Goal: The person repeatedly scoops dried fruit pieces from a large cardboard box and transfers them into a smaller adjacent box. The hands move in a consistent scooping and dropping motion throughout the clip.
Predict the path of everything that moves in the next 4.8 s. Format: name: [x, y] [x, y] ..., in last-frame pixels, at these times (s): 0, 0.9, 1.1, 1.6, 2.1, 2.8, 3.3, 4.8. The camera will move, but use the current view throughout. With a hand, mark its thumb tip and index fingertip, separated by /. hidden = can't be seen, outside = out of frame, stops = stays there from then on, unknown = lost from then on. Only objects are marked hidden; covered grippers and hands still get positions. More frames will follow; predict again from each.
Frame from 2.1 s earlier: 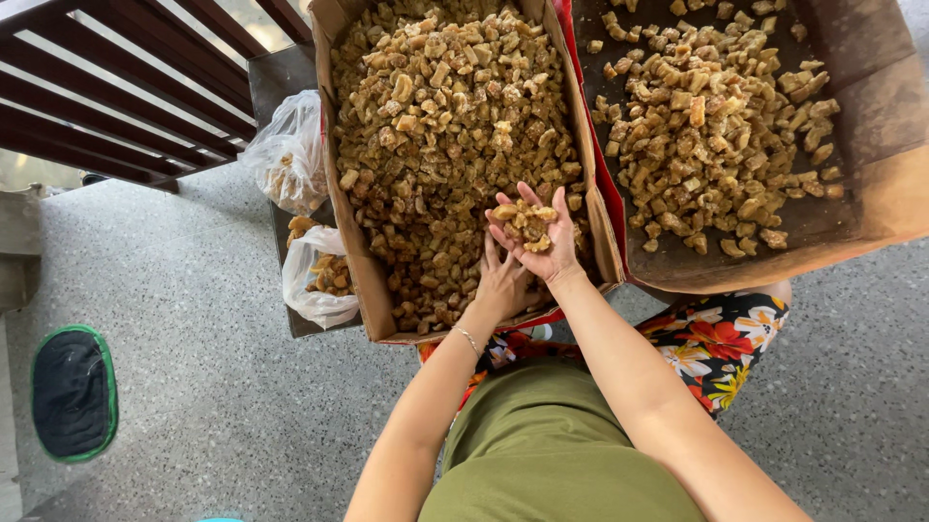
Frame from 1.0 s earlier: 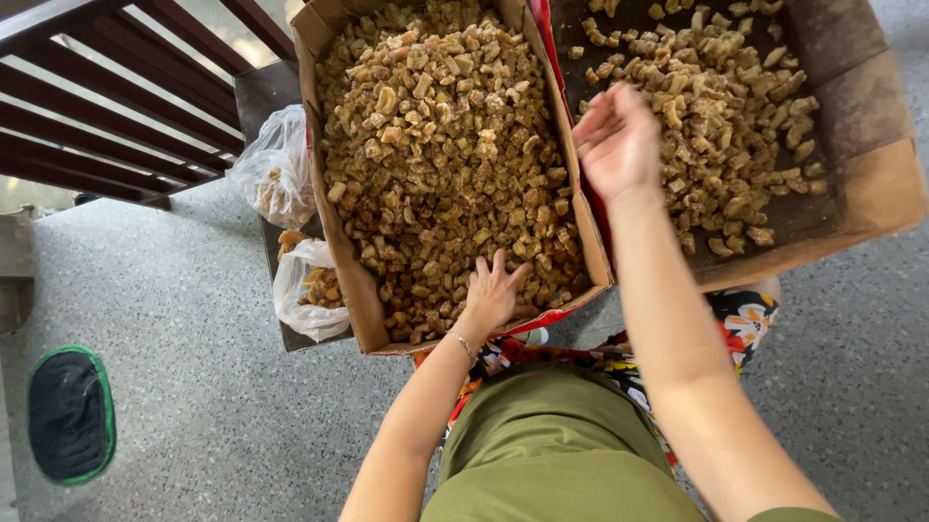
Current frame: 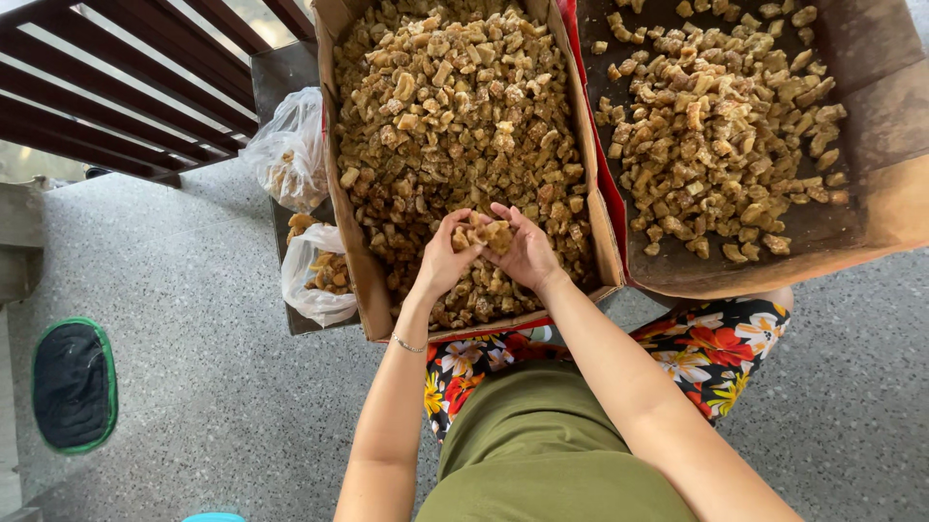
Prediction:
handful of dried fruit pieces: [483, 236] [484, 234] [491, 240] [489, 246] [490, 231] [502, 235] [508, 251] [498, 240]
left hand: [481, 244]/[468, 207] [467, 233]/[464, 234] [472, 231]/[471, 236] [479, 227]/[472, 232] [454, 223]/[460, 226] [507, 248]/[505, 254] [509, 253]/[517, 259] [472, 217]/[479, 214]
right hand: [516, 209]/[494, 206] [512, 212]/[483, 216] [495, 225]/[486, 223] [495, 227]/[485, 231] [518, 207]/[486, 212] [509, 214]/[491, 213] [520, 210]/[505, 227] [505, 217]/[494, 218]

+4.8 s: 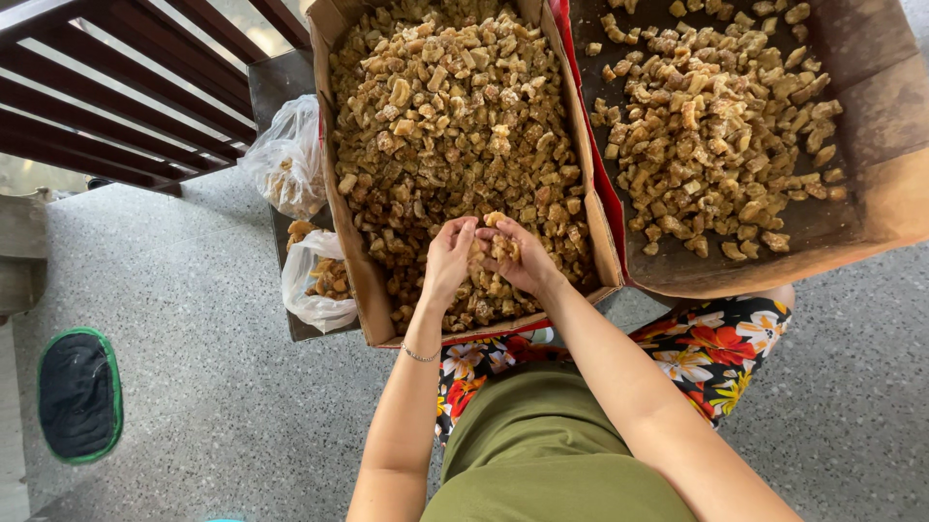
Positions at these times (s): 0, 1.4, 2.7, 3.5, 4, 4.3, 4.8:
handful of dried fruit pieces: [496, 244] [517, 228] [500, 248] [491, 247] [490, 244] [489, 243] [493, 255]
left hand: [470, 221]/[477, 218] [454, 220]/[447, 197] [462, 230]/[456, 214] [471, 233]/[478, 241] [469, 231]/[476, 237] [463, 228]/[476, 236] [476, 226]/[477, 226]
right hand: [503, 221]/[492, 222] [541, 200]/[514, 195] [508, 212]/[483, 222] [499, 221]/[479, 228] [496, 226]/[484, 224] [493, 231]/[485, 222] [490, 238]/[485, 234]

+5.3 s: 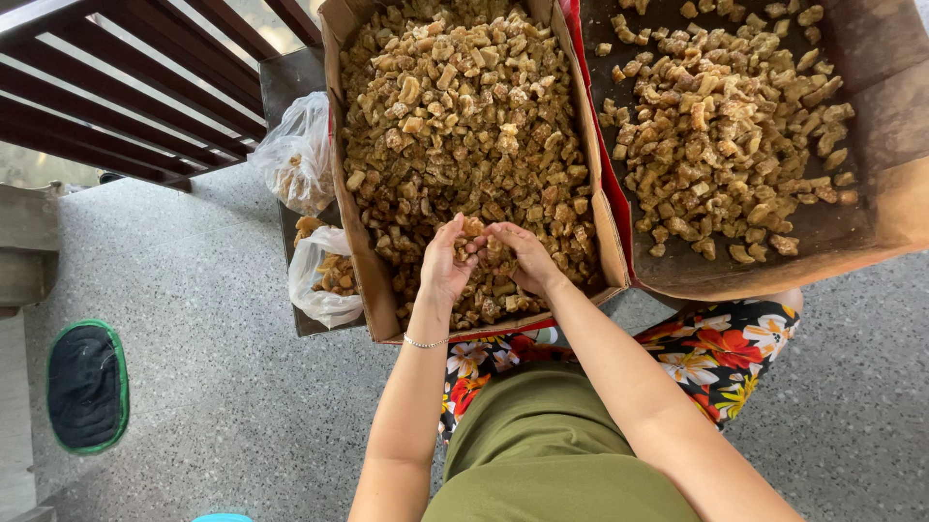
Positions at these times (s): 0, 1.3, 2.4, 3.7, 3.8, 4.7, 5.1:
handful of dried fruit pieces: [498, 249] [519, 234] hidden hidden hidden hidden hidden
small clump of dried fruit pieces: [469, 236] [466, 240] [481, 228] [488, 234] [493, 233] [540, 232] hidden
left hand: [457, 217]/[462, 223] [439, 215]/[465, 222] [463, 221]/[478, 214] [472, 222]/[483, 217] [470, 223]/[481, 216] [455, 271]/[440, 255] [455, 225]/[479, 233]
right hand: [495, 225]/[485, 230] [539, 199]/[511, 207] [668, 59]/[686, 37] [509, 223]/[502, 217] [520, 213]/[502, 216] [549, 209]/[539, 200] [537, 205]/[504, 206]

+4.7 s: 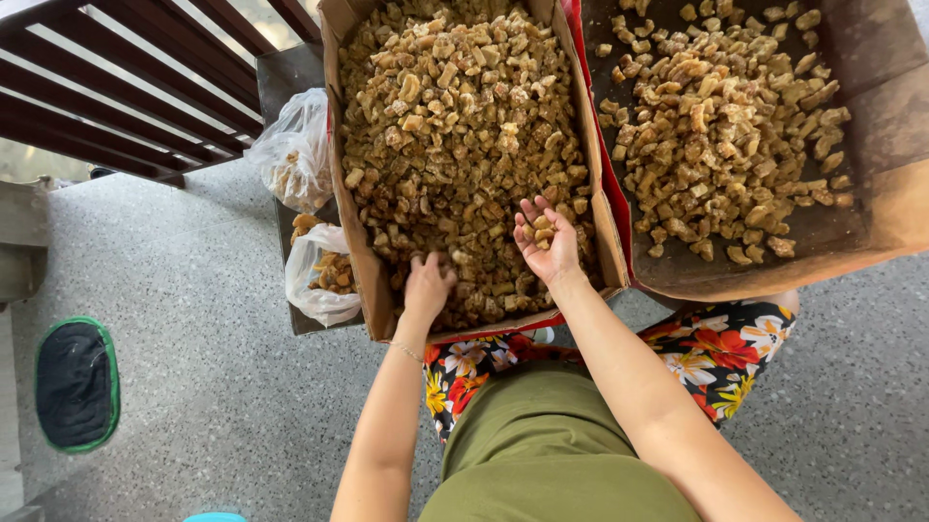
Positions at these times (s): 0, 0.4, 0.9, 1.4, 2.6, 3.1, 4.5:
left hand: [453, 270]/[439, 254] [454, 224]/[478, 232] [480, 223]/[487, 210] [475, 215]/[473, 182] [464, 226]/[467, 220] [472, 230]/[472, 214] [480, 236]/[484, 200]
right hand: [548, 209]/[538, 199] [537, 204]/[504, 206] [537, 202]/[494, 204] [532, 200]/[495, 201] [524, 204]/[490, 206] [508, 217]/[485, 217] [523, 205]/[487, 213]

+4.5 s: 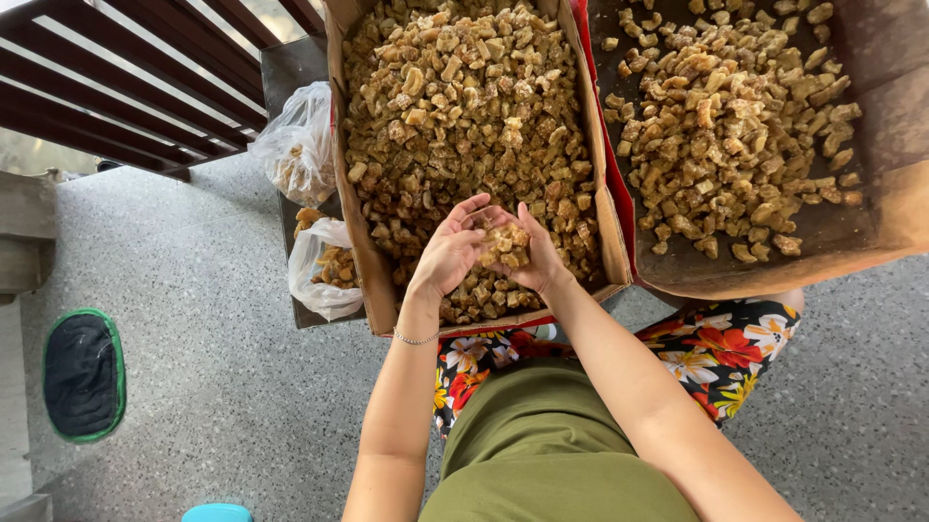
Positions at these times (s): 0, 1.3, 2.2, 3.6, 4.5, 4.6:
handful of dried fruit pieces: [504, 245] [674, 111] hidden hidden hidden hidden
left hand: [482, 233]/[486, 198] [492, 319]/[451, 264] [459, 271]/[452, 261] [431, 303]/[415, 279] [469, 220]/[487, 217] [483, 230]/[494, 214]
right hand: [525, 204]/[489, 211] [726, 73]/[693, 81] [526, 216]/[520, 214] [532, 207]/[512, 200] [544, 204]/[512, 201] [551, 204]/[511, 205]

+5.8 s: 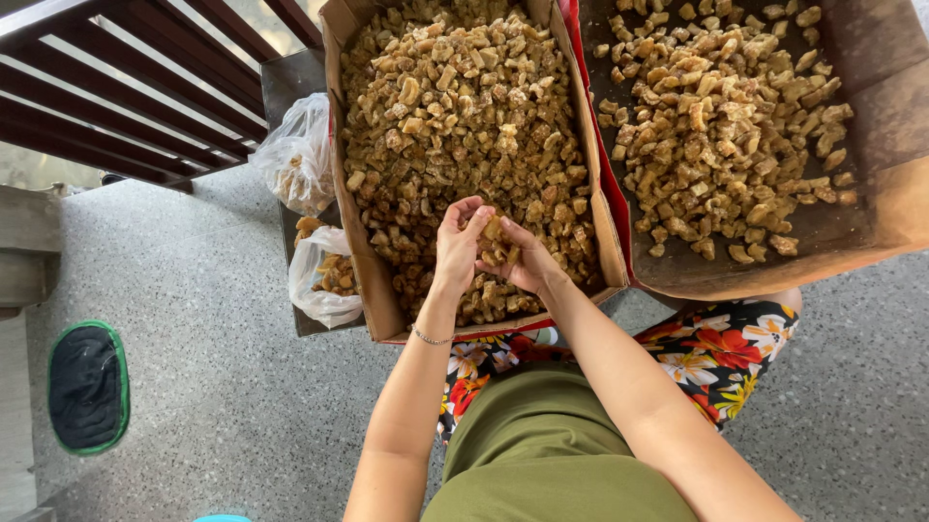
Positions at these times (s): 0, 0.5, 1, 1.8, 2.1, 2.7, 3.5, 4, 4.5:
handful of dried fruit pieces: [496, 244] [504, 245] [503, 241] [505, 238] [521, 244] [512, 247] [512, 249] [516, 239] [523, 238]
pale dried fruit piece: hidden hidden hidden hidden hidden hidden [498, 221] [316, 240] hidden
left hand: [479, 208]/[479, 199] [494, 232]/[488, 202] [473, 218]/[472, 206] [464, 222]/[476, 219] [510, 254]/[517, 215] [517, 242]/[507, 222] [500, 232]/[493, 212] [328, 245]/[310, 238] [342, 238]/[337, 229]
right hand: [505, 219]/[488, 219] [508, 218]/[497, 216] [508, 217]/[501, 215] [519, 213]/[503, 210] [546, 206]/[498, 208] [521, 207]/[479, 216] [537, 205]/[490, 208] [545, 198]/[507, 204] [543, 199]/[519, 203]

